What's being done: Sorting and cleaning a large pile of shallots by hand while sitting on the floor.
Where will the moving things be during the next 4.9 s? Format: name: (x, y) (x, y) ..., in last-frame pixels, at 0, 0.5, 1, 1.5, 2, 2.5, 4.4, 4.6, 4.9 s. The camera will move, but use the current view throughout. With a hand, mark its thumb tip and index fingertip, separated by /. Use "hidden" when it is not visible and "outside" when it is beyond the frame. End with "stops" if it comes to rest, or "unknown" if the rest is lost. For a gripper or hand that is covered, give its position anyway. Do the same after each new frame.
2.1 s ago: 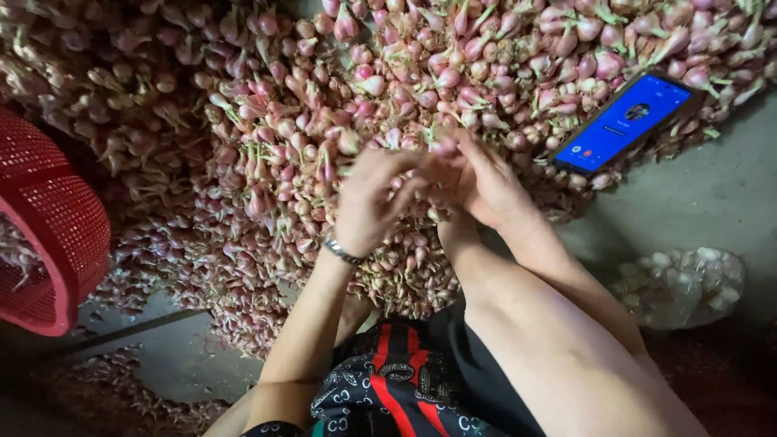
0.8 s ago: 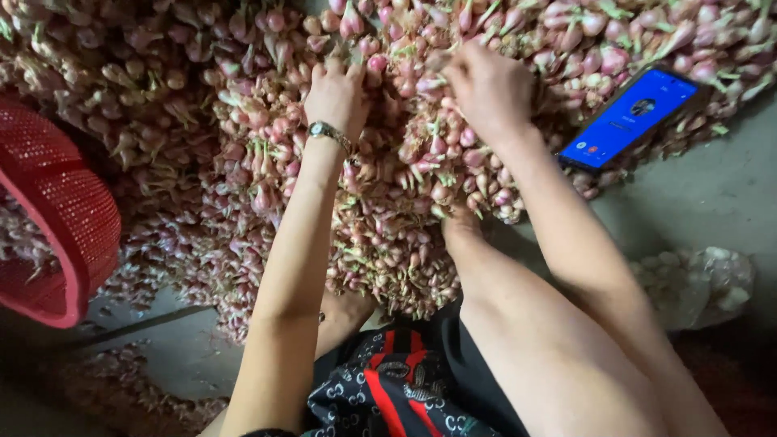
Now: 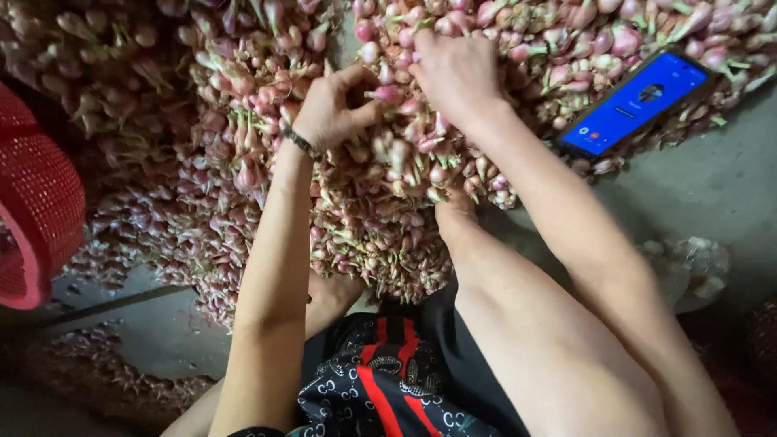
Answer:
handful of pink shallots: hidden (403, 130) (414, 146) (416, 153) (416, 150) (419, 146) hidden hidden hidden
left hand: (390, 104)/(381, 92) (385, 102)/(412, 74) (384, 102)/(419, 84) (371, 101)/(435, 88) (368, 99)/(429, 80) (371, 96)/(433, 80) unknown
right hand: (411, 60)/(431, 49) (488, 108)/(481, 89) (456, 125)/(455, 95) (448, 131)/(447, 114) (483, 135)/(481, 147) (448, 143)/(440, 126) (418, 191)/(413, 166) (427, 187)/(423, 176) (433, 176)/(430, 165)

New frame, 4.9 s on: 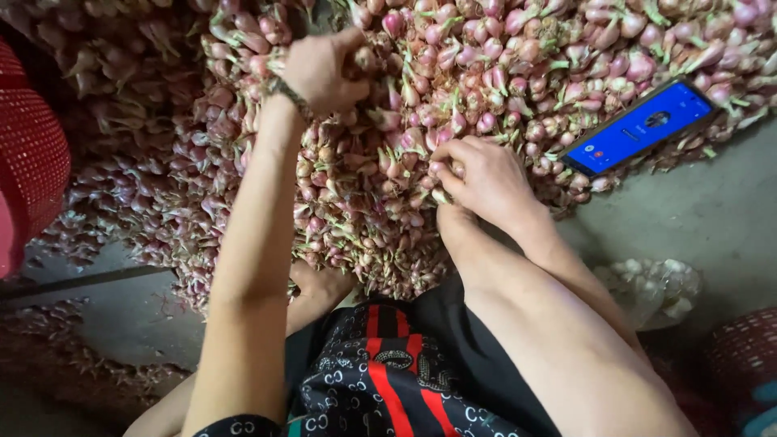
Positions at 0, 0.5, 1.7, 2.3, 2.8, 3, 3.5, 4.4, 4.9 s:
bunch of small sprouted shallots: hidden hidden hidden hidden (461, 133) (483, 130) (507, 142) (487, 159) (502, 137)
left hand: (358, 84)/(364, 52) (376, 103)/(371, 94) (312, 67)/(305, 54) (353, 111)/(343, 82) outside outside outside outside outside
right hand: (443, 169)/(441, 158) (434, 144)/(430, 131) (350, 33)/(339, 30) (401, 86)/(386, 81) (469, 122)/(460, 85) (483, 120)/(475, 80) (553, 112)/(497, 118) (480, 142)/(459, 128) (515, 91)/(481, 70)

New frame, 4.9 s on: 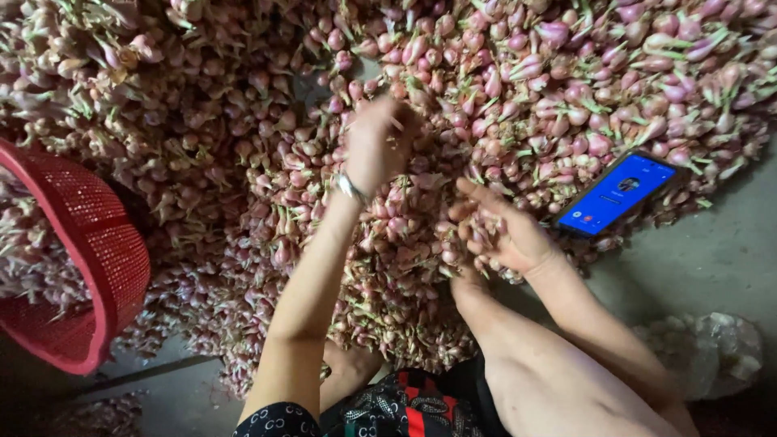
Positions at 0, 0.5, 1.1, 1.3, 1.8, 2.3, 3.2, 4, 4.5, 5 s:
bunch of small sprouted shallots: (486, 231) (500, 244) (500, 237) (500, 234) (500, 229) (461, 308) (449, 307) (454, 308) (471, 305) (485, 264)
small clump of pink shallots: hidden hidden hidden hidden hidden hidden (403, 261) (414, 236) hidden hidden
left hand: (412, 115)/(416, 115) (334, 96)/(335, 80) (343, 125)/(341, 95) (359, 58)/(367, 12) (377, 32)/outside (365, 68)/(377, 25) (396, 249)/(394, 241) (394, 223)/(417, 207) (442, 155)/(451, 129) (450, 168)/(448, 159)
right hand: (486, 196)/(460, 184) (495, 222)/(485, 226) (442, 203)/(438, 190) (463, 217)/(442, 195) (492, 205)/(489, 215) (444, 294)/(429, 295) (427, 289)/(420, 290) (436, 294)/(428, 295) (457, 292)/(447, 291) (487, 243)/(471, 233)

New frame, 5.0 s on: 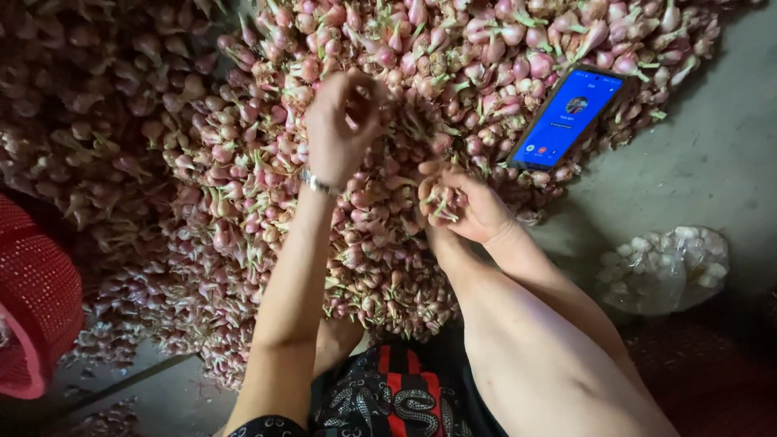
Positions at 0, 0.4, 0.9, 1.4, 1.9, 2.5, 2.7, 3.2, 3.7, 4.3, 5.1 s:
bunch of small sprouted shallots: (444, 203) (437, 206) (428, 231) (437, 252) (437, 225) (444, 215) (428, 231) (423, 234) (422, 239) (427, 238) (436, 205)
left hand: (383, 94)/(377, 82) (401, 160)/(401, 132) (406, 201)/(407, 179) (390, 220)/(399, 202) (377, 71)/(393, 27) (330, 28)/(309, 19) (315, 60)/(299, 57) (320, 123)/(308, 122) outside (325, 9)/(327, 1) (390, 175)/(399, 155)
right hand: (443, 178)/(423, 170) (434, 174)/(424, 167) (418, 208)/(417, 208) (424, 231)/(418, 236) (429, 197)/(423, 212) (432, 195)/(429, 209) (407, 205)/(407, 228) (402, 208)/(400, 230) (401, 219)/(398, 238) (409, 221)/(400, 232) (432, 167)/(419, 186)

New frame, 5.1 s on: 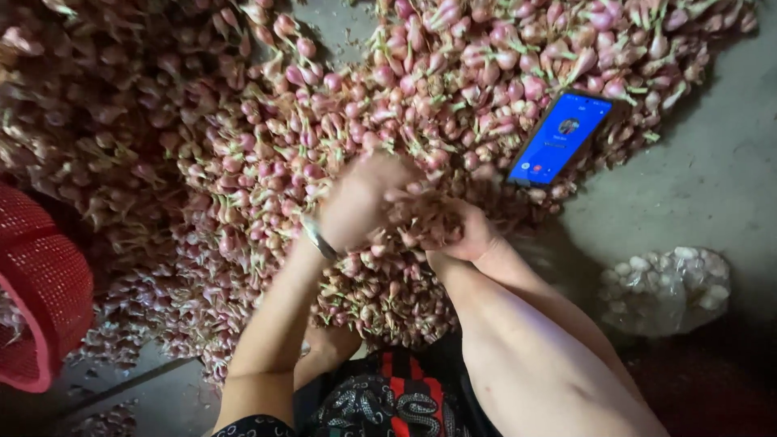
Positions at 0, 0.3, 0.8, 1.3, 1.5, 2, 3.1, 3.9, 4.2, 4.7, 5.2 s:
bunch of small sprouted shallots: (437, 226) (432, 244) (430, 249) (428, 250) (429, 249) (431, 249) (430, 250) (430, 248) (429, 244) (431, 243) (436, 241)
left hand: (393, 196)/(403, 177) (361, 99)/(360, 60) (376, 111)/(351, 105) (351, 182)/(337, 171) (327, 175)/(332, 182) (327, 152)/(346, 124) (386, 110)/(383, 95) (308, 95)/(282, 55) (263, 84)/(267, 61) (359, 94)/(359, 87) (231, 133)/(247, 138)
right hand: (434, 189)/(421, 207) (422, 229)/(417, 238) (418, 234)/(411, 245) (415, 229)/(408, 243) (415, 228)/(408, 242) (418, 227)/(410, 242) (419, 235)/(413, 245) (418, 230)/(411, 242) (419, 227)/(412, 241) (417, 225)/(413, 238) (421, 219)/(413, 234)

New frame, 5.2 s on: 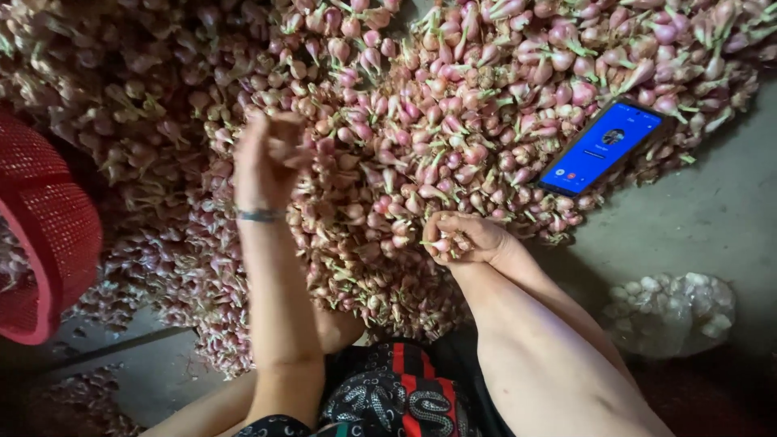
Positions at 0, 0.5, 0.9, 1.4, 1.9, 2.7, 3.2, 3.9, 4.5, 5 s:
bunch of small sprouted shallots: (452, 245) (449, 248) (448, 243) (449, 244) (456, 244) (459, 242) (472, 235) (494, 225) hidden hidden
left hand: (268, 110)/(282, 117) (313, 90)/(330, 68) (349, 73)/(350, 80) (370, 123)/(365, 121) (364, 65)/(357, 63) (416, 125)/(411, 124) (494, 226)/(493, 202) (390, 91)/(390, 64) (367, 133)/(394, 124) (30, 222)/(14, 227)
right hand: (440, 221)/(429, 235) (438, 225)/(427, 239) (437, 226)/(430, 238) (438, 229)/(431, 241) (445, 227)/(437, 238) (447, 212)/(436, 228) (464, 227)/(457, 233) (494, 195)/(480, 198) (367, 198)/(361, 170) (433, 30)/(422, 10)

